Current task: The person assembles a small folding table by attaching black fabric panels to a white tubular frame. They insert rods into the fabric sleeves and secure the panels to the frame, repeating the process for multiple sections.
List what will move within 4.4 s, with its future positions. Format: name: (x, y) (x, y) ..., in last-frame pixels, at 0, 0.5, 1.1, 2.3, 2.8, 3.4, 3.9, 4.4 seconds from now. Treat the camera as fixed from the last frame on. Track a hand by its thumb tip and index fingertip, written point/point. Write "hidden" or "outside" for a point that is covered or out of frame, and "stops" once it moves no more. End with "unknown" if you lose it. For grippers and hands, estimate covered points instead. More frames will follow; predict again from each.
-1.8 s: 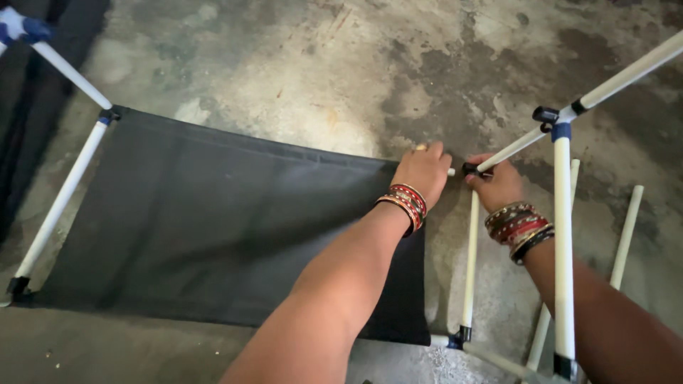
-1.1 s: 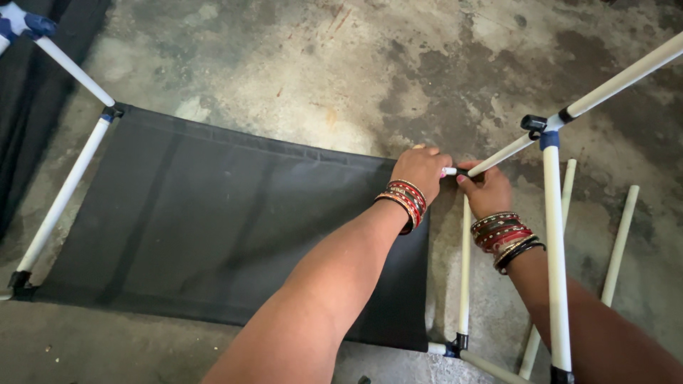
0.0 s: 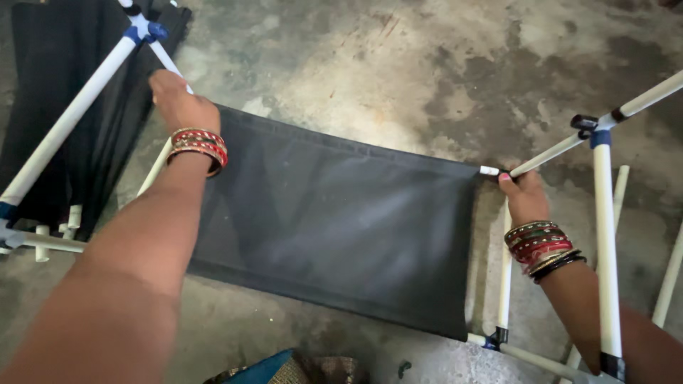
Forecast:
white tubular side frame: (606, 229) (628, 236) (617, 231) (617, 235) (664, 215) (634, 224) (637, 239) (628, 240)
white tubular side frame: (69, 117) (74, 111) (81, 114) (93, 111) (40, 108) (53, 98) (87, 118) (91, 118)
left hand: (193, 96)/(180, 80) (197, 102)/(191, 95) (198, 103)/(197, 98) (211, 100)/(174, 81) (166, 216)/(167, 211) (78, 218)/(130, 210) (137, 203)/(169, 209) (131, 196)/(170, 211)
right hand: (503, 178)/(510, 171) (514, 181)/(520, 167) (516, 193)/(524, 161) (520, 202)/(547, 177) (578, 299)/(540, 278) (586, 305)/(522, 281) (570, 298)/(508, 276) (579, 303)/(507, 276)

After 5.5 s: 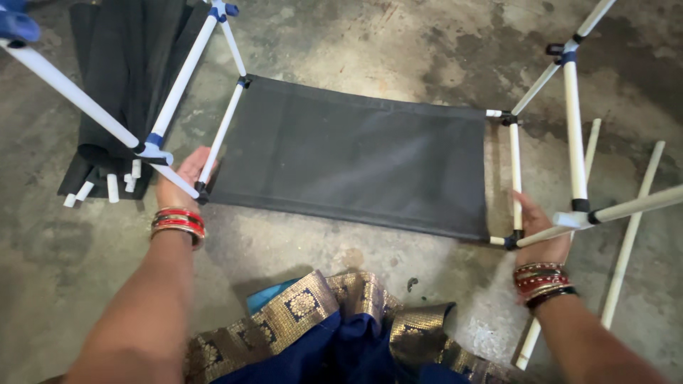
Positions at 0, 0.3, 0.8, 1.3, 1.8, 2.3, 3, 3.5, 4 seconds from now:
white tubular side frame: (608, 128) (612, 125) (619, 125) (629, 115) (611, 102) stops
white tubular side frame: (155, 64) (147, 68) (147, 55) (154, 54) outside stops
left hand: (154, 158)/(192, 152) (150, 158)/(181, 153) (160, 161)/(195, 158) (204, 161)/(215, 157) (249, 156)/(246, 154) (241, 83)/(216, 66) (266, 69)/(241, 50) (309, 36)/(289, 9) (320, 7)/outside
right hand: (576, 206)/(525, 193) (586, 207)/(538, 188) (569, 217)/(528, 197) (586, 221)/(535, 201) (473, 183)/(477, 181) (493, 107)/(527, 104) (491, 91)/(542, 83) (474, 62)/outside (532, 16)/outside

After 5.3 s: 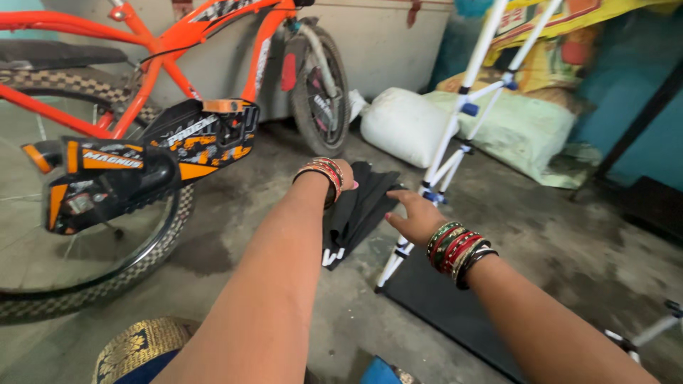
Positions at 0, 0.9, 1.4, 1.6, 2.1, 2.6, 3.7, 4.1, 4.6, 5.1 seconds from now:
black fabric panel with rods: (352, 208) (352, 208) (357, 198) (357, 197) (362, 198) (354, 193) outside outside outside (649, 123)
left hand: (356, 187)/(341, 179) (338, 218)/(320, 211) (359, 235)/(330, 212) (346, 230)/(330, 219) (352, 237)/(341, 227) (336, 222)/(329, 217) (339, 140)/(327, 105) (372, 103)/(361, 52) (435, 161)/(465, 105) (450, 187)/(484, 153)
right hand: (389, 216)/(392, 193) (363, 236)/(367, 217) (364, 244)/(367, 230) (366, 247)/(368, 233) (369, 245)/(370, 231) (367, 242)/(368, 227) (440, 162)/(444, 134) (531, 111)/(547, 77) outside outside

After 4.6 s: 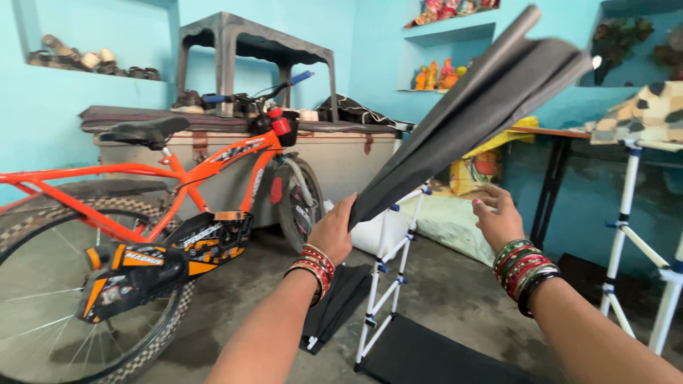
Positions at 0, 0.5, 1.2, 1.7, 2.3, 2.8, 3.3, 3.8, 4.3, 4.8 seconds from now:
black fabric panel with rods: (470, 117) (481, 203) (484, 271) (496, 314) (491, 366) (487, 375) (490, 372) (495, 375) (486, 377) (488, 367)
left hand: (345, 228)/(353, 196) (365, 249)/(381, 226) (387, 292)/(399, 277) (388, 318)/(401, 305) (395, 355)/(397, 340) (400, 366)/(399, 365) (405, 328)/(404, 324) (412, 339)/(416, 330) (406, 323)/(410, 314) (390, 299)/(386, 294)
right hand: (475, 201)/(489, 187) (523, 241)/(540, 227) (556, 318)/(571, 313) (576, 366)/(571, 370) outside/(558, 382) (563, 373)/(565, 381) (564, 371)/(562, 378) (565, 371)/(563, 380) outside outside

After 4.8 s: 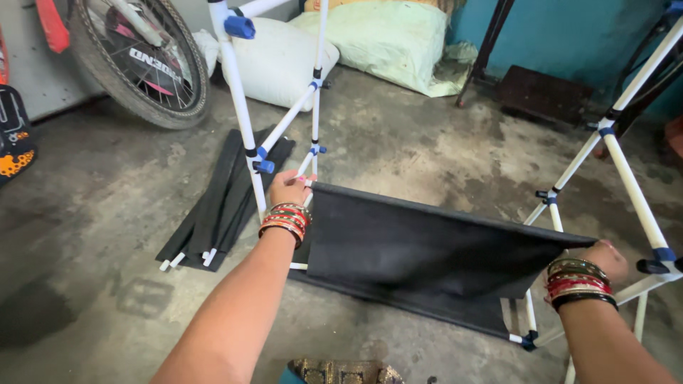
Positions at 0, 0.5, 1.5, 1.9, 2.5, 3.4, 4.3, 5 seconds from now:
black fabric panel with rods: (432, 243) (429, 234) (413, 234) (421, 215) (421, 218) (420, 217) (422, 217) (425, 220)
white tubular side frame: (277, 85) (277, 85) (277, 85) (277, 85) (307, 79) (321, 69) (319, 72) (309, 80)
left hand: (303, 178)/(298, 171) (306, 168)/(301, 162) (302, 163)/(303, 164) (306, 151)/(301, 149) (316, 142)/(311, 141) (314, 142)/(317, 143) stops
right hand: (571, 251)/(583, 254) (600, 228)/(603, 223) (485, 201)/(492, 191) (441, 191)/(446, 194) (436, 186)/(441, 189) stops

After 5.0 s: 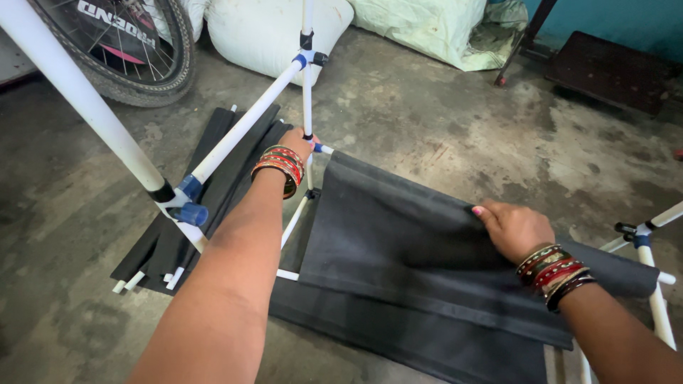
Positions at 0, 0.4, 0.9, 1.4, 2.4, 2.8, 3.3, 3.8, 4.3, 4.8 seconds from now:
right hand: (476, 210)/(480, 208) (479, 205)/(480, 200) (476, 203)/(478, 201) (468, 207)/(475, 201) (466, 204)/(473, 203) (468, 199)/(475, 202) (465, 197)/(476, 202) (459, 210)/(474, 218) (462, 201)/(469, 201) (459, 207)/(466, 210)

